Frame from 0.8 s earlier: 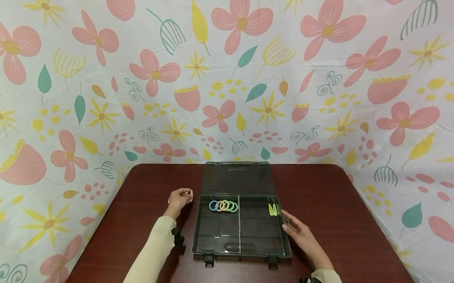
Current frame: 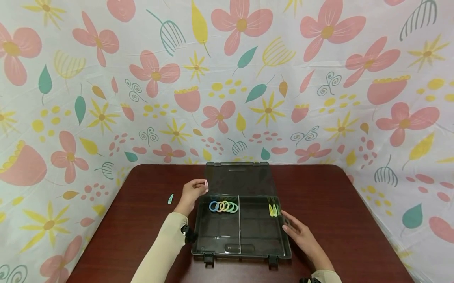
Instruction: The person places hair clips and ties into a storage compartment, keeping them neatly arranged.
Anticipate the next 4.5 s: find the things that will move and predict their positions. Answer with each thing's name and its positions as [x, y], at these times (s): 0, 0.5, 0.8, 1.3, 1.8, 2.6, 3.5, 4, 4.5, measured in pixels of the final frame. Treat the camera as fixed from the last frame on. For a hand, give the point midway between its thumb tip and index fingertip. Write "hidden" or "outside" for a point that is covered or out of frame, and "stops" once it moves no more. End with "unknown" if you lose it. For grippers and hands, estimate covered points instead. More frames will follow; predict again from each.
pink hair clip: [206, 186] [225, 182] [235, 183] [252, 188] [264, 194] [266, 208] stops
left hand: [213, 184] [233, 181] [243, 182] [260, 188] [272, 194] [274, 208] stops

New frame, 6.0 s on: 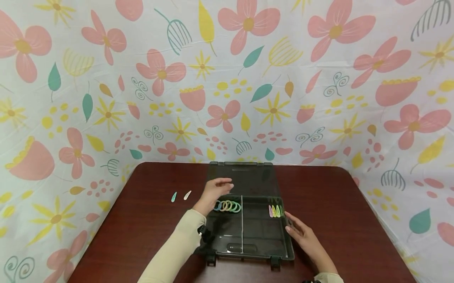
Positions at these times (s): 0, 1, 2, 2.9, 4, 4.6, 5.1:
white hair clip: [187, 195] [187, 195] [189, 194] [190, 190] [233, 183] [262, 195] [267, 203]
left hand: [240, 183] [195, 185] [195, 194] [196, 189] [241, 183] [270, 196] [275, 204]

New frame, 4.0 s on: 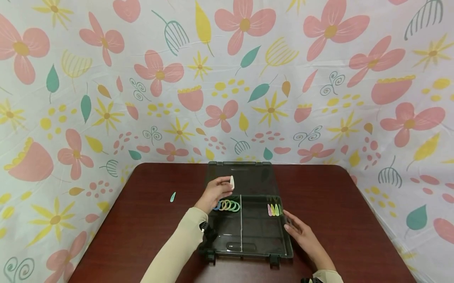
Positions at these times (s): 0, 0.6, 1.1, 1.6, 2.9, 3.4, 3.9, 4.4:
white hair clip: [232, 182] [261, 194] [266, 202] [264, 207] stops
left hand: [239, 182] [269, 195] [273, 203] [271, 207] [273, 211] [273, 204] [257, 192] [220, 181]

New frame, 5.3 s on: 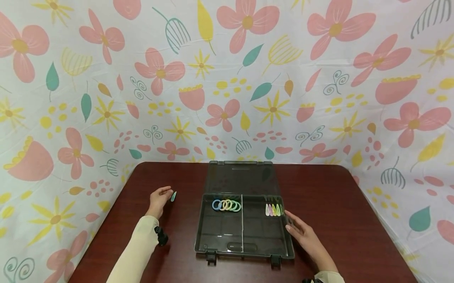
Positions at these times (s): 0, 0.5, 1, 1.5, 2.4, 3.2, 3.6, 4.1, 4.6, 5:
teal hair clip: [174, 197] [174, 196] [174, 196] [172, 194] [214, 182] [261, 192] [264, 203] [264, 207] stops
left hand: [178, 189] [179, 194] [180, 196] [180, 194] [221, 180] [269, 192] [271, 201] [270, 207] [268, 210] [269, 211]

